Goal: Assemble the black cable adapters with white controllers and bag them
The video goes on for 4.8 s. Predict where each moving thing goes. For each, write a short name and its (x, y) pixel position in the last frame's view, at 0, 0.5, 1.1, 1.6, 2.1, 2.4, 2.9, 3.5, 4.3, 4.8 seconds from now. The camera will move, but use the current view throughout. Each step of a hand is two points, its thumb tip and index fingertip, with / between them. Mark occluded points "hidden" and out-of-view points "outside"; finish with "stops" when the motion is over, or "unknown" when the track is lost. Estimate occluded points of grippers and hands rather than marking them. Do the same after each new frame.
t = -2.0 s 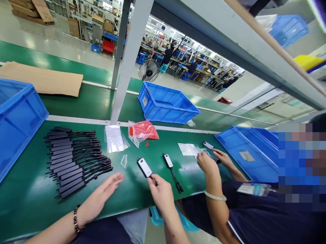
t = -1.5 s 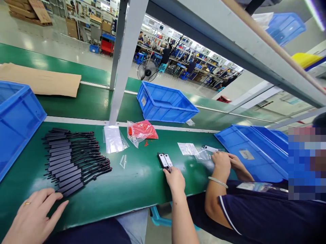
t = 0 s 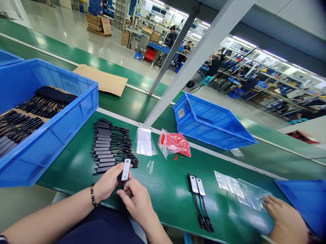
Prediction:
black cable adapter with white controller: (125, 173) (129, 178) (130, 178) (131, 177) (131, 177) (131, 176) (129, 170) (172, 180) (197, 186) (197, 186)
black cable adapter with white controller: (104, 169) (104, 169) (104, 169) (104, 169) (104, 169) (104, 169) (104, 169) (104, 169) (104, 169) (111, 168)
left hand: (123, 162)/(131, 167) (128, 167)/(133, 179) (128, 167)/(134, 179) (129, 166)/(135, 177) (129, 166)/(135, 177) (129, 165)/(134, 177) (126, 163)/(135, 165) (137, 185)/(141, 177) unknown
right hand: (122, 191)/(126, 192) (140, 170)/(138, 177) (139, 169)/(138, 178) (141, 168)/(138, 174) (141, 168)/(139, 176) (141, 171)/(139, 182) (155, 160)/(160, 162) (172, 190)/(171, 195) (167, 176)/(166, 176) (123, 173)/(119, 168)

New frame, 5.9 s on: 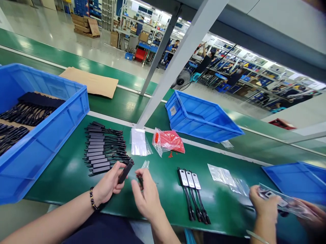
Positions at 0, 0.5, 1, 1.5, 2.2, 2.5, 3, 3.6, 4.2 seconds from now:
black cable adapter with white controller: (124, 174) (126, 177) (127, 176) (126, 172) (140, 172) (170, 176) (186, 179) stops
black cable adapter with white controller: (102, 169) (102, 169) (102, 169) (102, 169) (102, 169) (102, 169) (102, 169) (104, 175) (118, 171)
left hand: (120, 163)/(128, 169) (122, 166)/(130, 181) (123, 166)/(130, 182) (122, 164)/(130, 176) (127, 168)/(142, 168) (134, 184)/(140, 176) (101, 177)/(97, 169) (95, 180)/(95, 176) (115, 164)/(116, 155)
right hand: (134, 182)/(133, 176) (135, 169)/(134, 174) (136, 168)/(135, 176) (141, 167)/(142, 178) (132, 185)/(135, 178) (163, 181)/(166, 183) (178, 177)/(186, 178) (120, 175)/(117, 174) (121, 185)/(120, 189)

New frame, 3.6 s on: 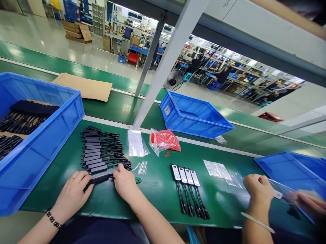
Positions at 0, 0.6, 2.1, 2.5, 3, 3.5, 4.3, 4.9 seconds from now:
black cable adapter with white controller: (102, 179) (115, 173) (121, 179) (121, 179) (122, 179) (115, 172) (143, 175) (170, 166)
left hand: (93, 184)/(93, 180) (112, 166)/(113, 158) (119, 172)/(125, 184) (119, 172)/(125, 183) (119, 172)/(124, 183) (119, 177)/(121, 174) (135, 179)/(143, 174) (138, 184)/(147, 182)
right hand: (118, 178)/(115, 177) (119, 188)/(119, 192) (132, 169)/(131, 175) (132, 170)/(130, 176) (133, 172)/(135, 185) (144, 163)/(148, 164) (139, 183)/(142, 178) (168, 172)/(185, 170)

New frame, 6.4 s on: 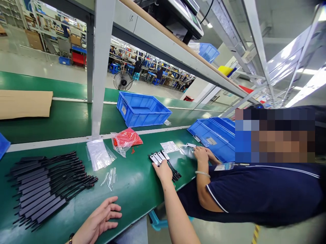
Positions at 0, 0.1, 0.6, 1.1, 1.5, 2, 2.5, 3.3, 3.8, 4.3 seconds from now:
black cable adapter with white controller: (162, 157) (162, 157) (163, 164) stops
black cable adapter with white controller: (158, 159) (158, 159) (158, 166) stops
black cable adapter with white controller: (154, 161) (154, 161) (151, 165) (150, 171) (148, 173) stops
black cable adapter with white controller: (53, 209) (53, 209) (53, 209) (53, 209) (54, 225) (55, 223) (66, 222) (75, 228) (73, 228) (69, 221)
left hand: (110, 205)/(119, 199) (110, 206)/(119, 199) (112, 231)/(119, 218) (46, 237)/(45, 231) (40, 241)/(41, 238) (47, 210)/(47, 201) (64, 212)/(78, 211) (73, 219)/(85, 220) (71, 217)/(82, 219) (80, 232)/(81, 207)
right hand: (155, 163)/(162, 162) (156, 165)/(161, 164) (157, 172)/(156, 170) (148, 172)/(148, 171) (80, 212)/(76, 210) (74, 234)/(74, 239) (86, 226)/(85, 221) (91, 204)/(94, 212) (93, 205)/(100, 219) (112, 175)/(116, 175)

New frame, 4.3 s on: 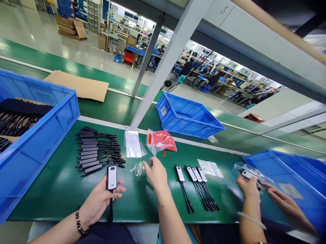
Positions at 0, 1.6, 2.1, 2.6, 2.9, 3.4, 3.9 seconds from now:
black cable adapter with white controller: (112, 180) (180, 172) (180, 178) stops
black cable adapter with white controller: (94, 168) (94, 168) (94, 171) (98, 179) (105, 179) (111, 182) (114, 183)
left hand: (116, 194)/(118, 176) (84, 177)/(81, 175) (83, 180)/(84, 182) (97, 171)/(97, 166) (105, 172)/(109, 169) (110, 174)/(119, 180) (112, 177)/(119, 181)
right hand: (144, 163)/(147, 165) (180, 176)/(185, 175) (117, 175)/(112, 170) (102, 197)/(100, 202) (107, 195)/(110, 201) (128, 175)/(126, 180) (125, 173)/(124, 180)

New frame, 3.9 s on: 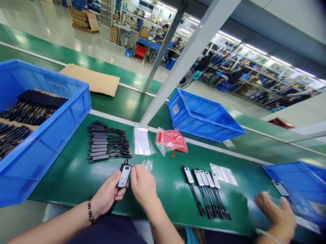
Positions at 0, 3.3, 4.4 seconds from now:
black cable adapter with white controller: (124, 178) (186, 172) (186, 172)
black cable adapter with white controller: (101, 157) (100, 170) (123, 167)
left hand: (121, 171)/(128, 176) (91, 173)/(96, 163) (126, 165)/(132, 163)
right hand: (134, 169)/(133, 175) (116, 181)/(116, 170) (145, 182)/(146, 181)

